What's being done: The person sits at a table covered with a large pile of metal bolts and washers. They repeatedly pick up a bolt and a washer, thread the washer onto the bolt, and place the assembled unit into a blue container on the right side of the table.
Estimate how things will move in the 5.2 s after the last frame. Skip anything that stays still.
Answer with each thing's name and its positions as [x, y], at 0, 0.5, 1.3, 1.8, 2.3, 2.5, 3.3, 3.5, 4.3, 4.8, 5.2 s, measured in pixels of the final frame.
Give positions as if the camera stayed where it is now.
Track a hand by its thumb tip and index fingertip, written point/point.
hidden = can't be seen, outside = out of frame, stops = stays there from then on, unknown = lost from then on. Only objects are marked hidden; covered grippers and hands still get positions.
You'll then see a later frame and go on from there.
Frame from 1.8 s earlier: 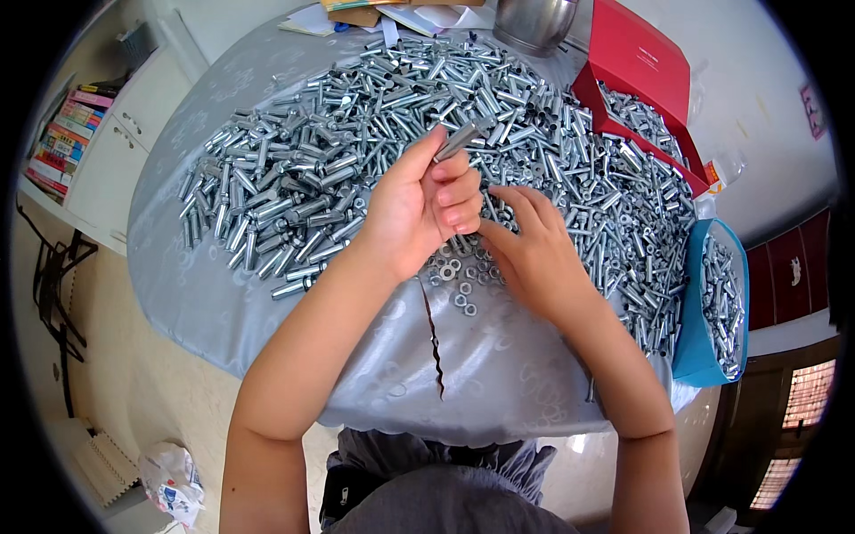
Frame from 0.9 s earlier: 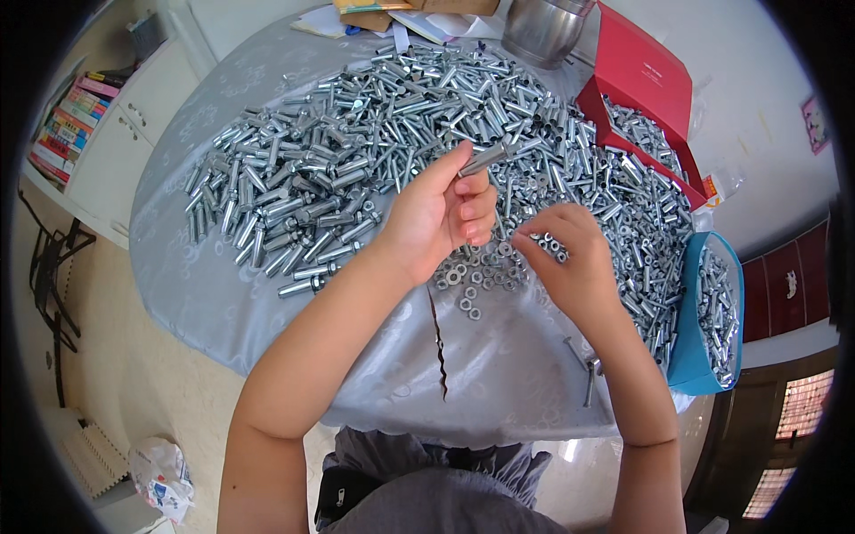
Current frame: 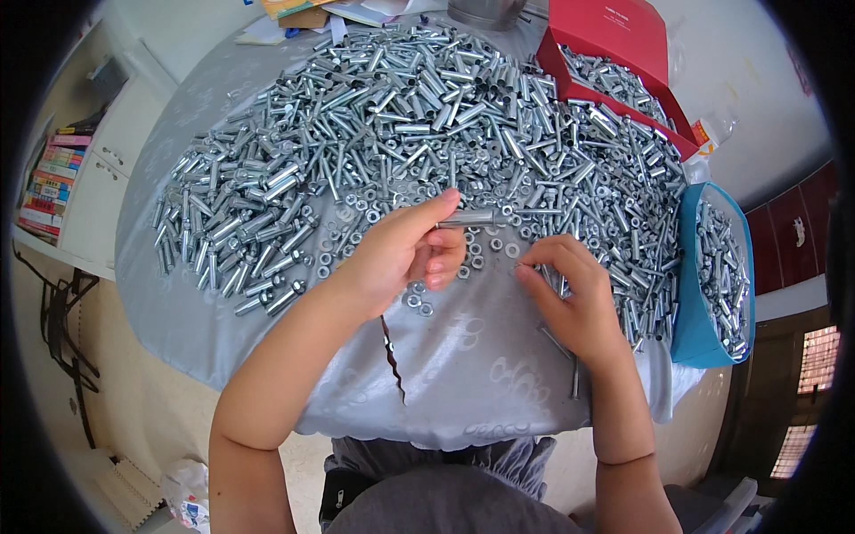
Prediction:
silver bolt with sleeve: [465, 219] [479, 238] [499, 263] [499, 264] [501, 260] [496, 253] stops
small metal washer: [516, 263] [526, 261] [534, 272] [526, 271] [525, 267] [524, 256] stops
left hand: [450, 186]/[418, 244] [469, 205]/[431, 261] [491, 229]/[450, 282] [494, 230]/[462, 286] [494, 223]/[455, 279] [477, 209]/[443, 272] [480, 213]/[442, 270] [482, 215]/[444, 271] stops
right hand: [530, 274]/[533, 265] [539, 267]/[536, 259] [543, 263]/[537, 266] [529, 279]/[536, 269] [534, 278]/[543, 262] [551, 259]/[559, 246] [546, 276]/[540, 260] [546, 271]/[541, 259] [549, 276]/[543, 262] [536, 277]/[533, 256] [540, 277]/[538, 252]

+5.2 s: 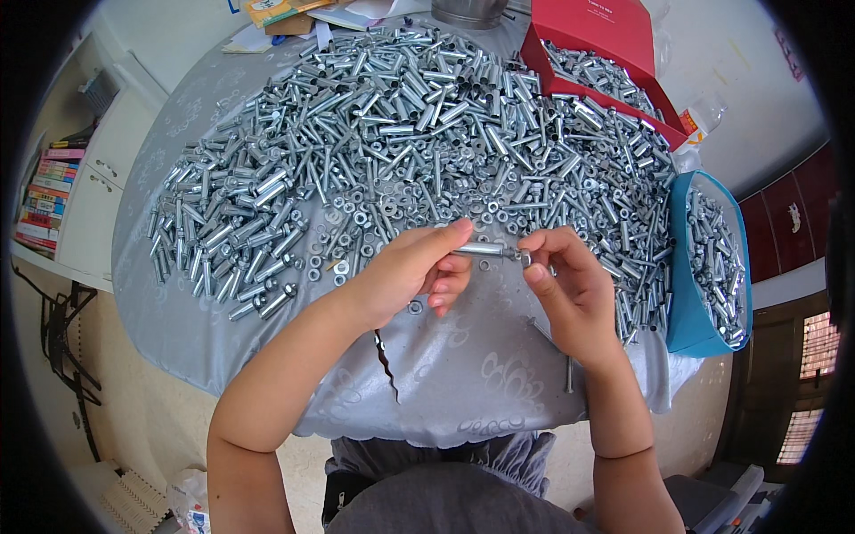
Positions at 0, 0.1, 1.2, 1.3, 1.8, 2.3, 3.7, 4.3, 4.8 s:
silver bolt with sleeve: [480, 248] [480, 248] [500, 271] [499, 275] [499, 276] [499, 275] [491, 269] [493, 279] [494, 282]
small metal washer: [506, 251] [507, 251] [518, 278] [517, 281] [520, 282] [519, 281] [513, 275] [514, 289] [515, 290]
silver hex nut: [526, 259] [527, 258] [525, 280] [524, 284] [527, 284] [527, 285] [521, 278] [521, 293] [523, 294]
left hand: [467, 213]/[436, 269] [467, 213]/[436, 269] [490, 253]/[479, 292] [491, 255]/[477, 293] [487, 253]/[464, 300] [487, 250]/[460, 302] [474, 242]/[449, 297] [481, 249]/[456, 302] [483, 251]/[456, 306]
right hand: [527, 271]/[524, 247] [526, 270]/[523, 247] [528, 278]/[530, 301] [527, 273]/[529, 308] [523, 288]/[533, 322] [518, 288]/[531, 316] [520, 283]/[511, 303] [525, 274]/[525, 330] [503, 324]/[501, 307]

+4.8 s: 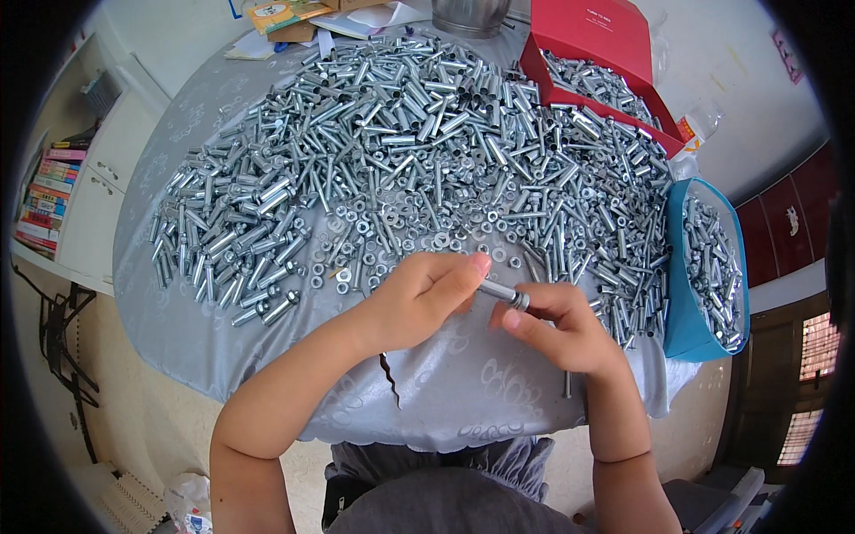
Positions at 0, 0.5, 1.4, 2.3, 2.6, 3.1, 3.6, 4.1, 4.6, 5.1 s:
left hand: [483, 259]/[457, 313] [480, 261]/[457, 311] [485, 262]/[460, 314] [485, 264]/[464, 311] [485, 262]/[467, 310] [482, 256]/[461, 306] [492, 265]/[465, 310] [484, 263]/[465, 309] [487, 263]/[471, 306] [487, 264]/[476, 300]
right hand: [503, 331]/[501, 314] [508, 314]/[499, 300] [511, 305]/[502, 290] [502, 306]/[511, 287] [505, 314]/[515, 300] [504, 304]/[513, 290] [506, 316]/[514, 295] [501, 305]/[507, 292] [501, 308]/[512, 301] [499, 310]/[516, 296]

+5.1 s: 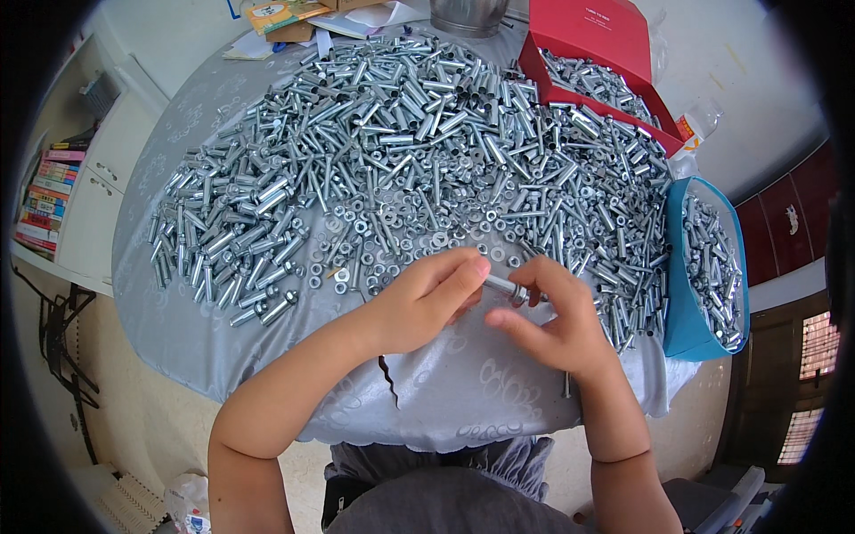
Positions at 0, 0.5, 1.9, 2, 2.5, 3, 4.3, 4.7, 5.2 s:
silver bolt with sleeve: [497, 283] [496, 289] [491, 303] [491, 306] [480, 312] [480, 315] [485, 316] [412, 204] [236, 153]
small metal washer: [516, 291] hidden [504, 305] [506, 307] hidden hidden hidden [429, 196] hidden
silver hex nut: [521, 295] hidden [511, 306] [512, 309] hidden hidden hidden [436, 193] hidden
left hand: [485, 263]/[474, 300] [487, 275]/[476, 302] [486, 274]/[452, 318] [487, 279]/[454, 321] [496, 304]/[467, 316] [491, 303]/[460, 317] [494, 308]/[463, 312] [391, 175]/[394, 235] [230, 138]/[248, 160]
right hand: [497, 310]/[515, 296] [507, 299]/[524, 331] [495, 318]/[508, 295] [495, 321]/[509, 300] [509, 305]/[513, 326] [498, 317]/[511, 331] [506, 294]/[505, 334] [557, 245]/[545, 281] [555, 244]/[548, 278]

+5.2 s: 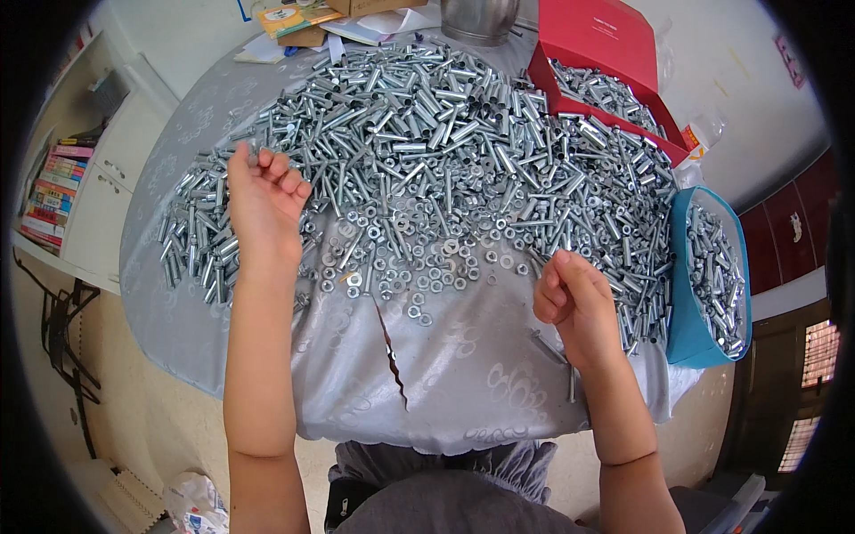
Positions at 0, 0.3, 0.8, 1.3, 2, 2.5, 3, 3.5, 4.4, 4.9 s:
left hand: [246, 141]/[263, 164] [234, 142]/[253, 160] [251, 140]/[268, 160] [402, 237]/[398, 230] [400, 251]/[415, 239] [412, 243]/[426, 234] [420, 242]/[429, 233] [419, 239]/[432, 230] [421, 240]/[433, 233] [425, 234]/[441, 222]
right hand: [563, 252]/[555, 285] [562, 253]/[555, 286] [560, 257]/[552, 288] [560, 254]/[550, 285] [536, 263]/[532, 287] [524, 212]/[524, 196] [506, 189]/[497, 172] [507, 180]/[505, 168] [491, 188]/[470, 165] [500, 210]/[490, 197]

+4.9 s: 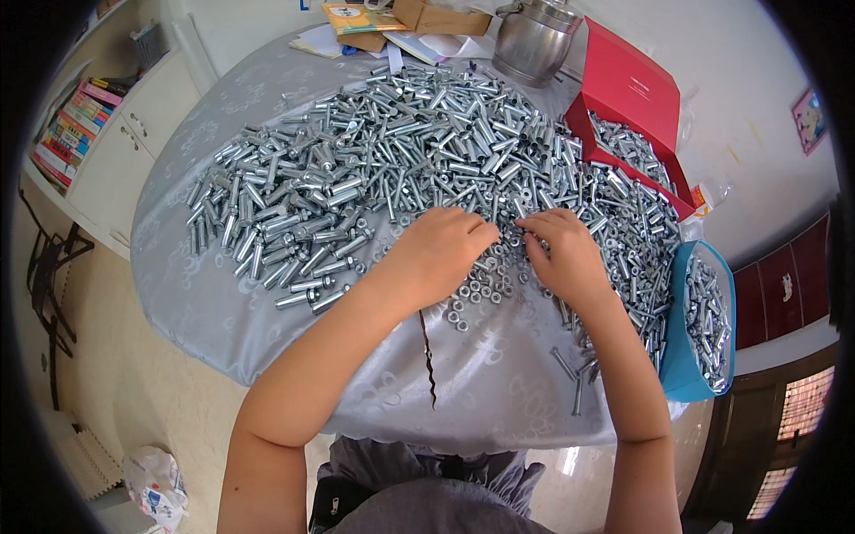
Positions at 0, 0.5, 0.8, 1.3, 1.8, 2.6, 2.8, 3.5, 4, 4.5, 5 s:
thin silver bolt: hidden hidden hidden [490, 251] [504, 281] [501, 271] [502, 276] [505, 317] [512, 322] [515, 313] [520, 305]
silver metal sleeve: [520, 208] [520, 208] [535, 229] [561, 267] [559, 285] [546, 273] [547, 282] [522, 316] [523, 320] [515, 311] [515, 302]
left hand: [470, 248]/[486, 240] [469, 247]/[489, 235] [469, 246]/[488, 234] [515, 255]/[518, 246] [527, 291]/[529, 282] [524, 283]/[514, 276] [527, 287]/[518, 282] [539, 323]/[532, 301] [549, 334]/[542, 289] [541, 320]/[534, 292] [546, 311]/[524, 314]
right hand: [535, 238]/[528, 226] [525, 248]/[519, 230] [510, 232]/[510, 218] [556, 280]/[570, 255] [557, 298]/[566, 279] [543, 284]/[548, 265] [543, 292]/[551, 274] [513, 337]/[525, 315] [516, 338]/[520, 315] [536, 320]/[540, 310] [540, 315]/[547, 303]

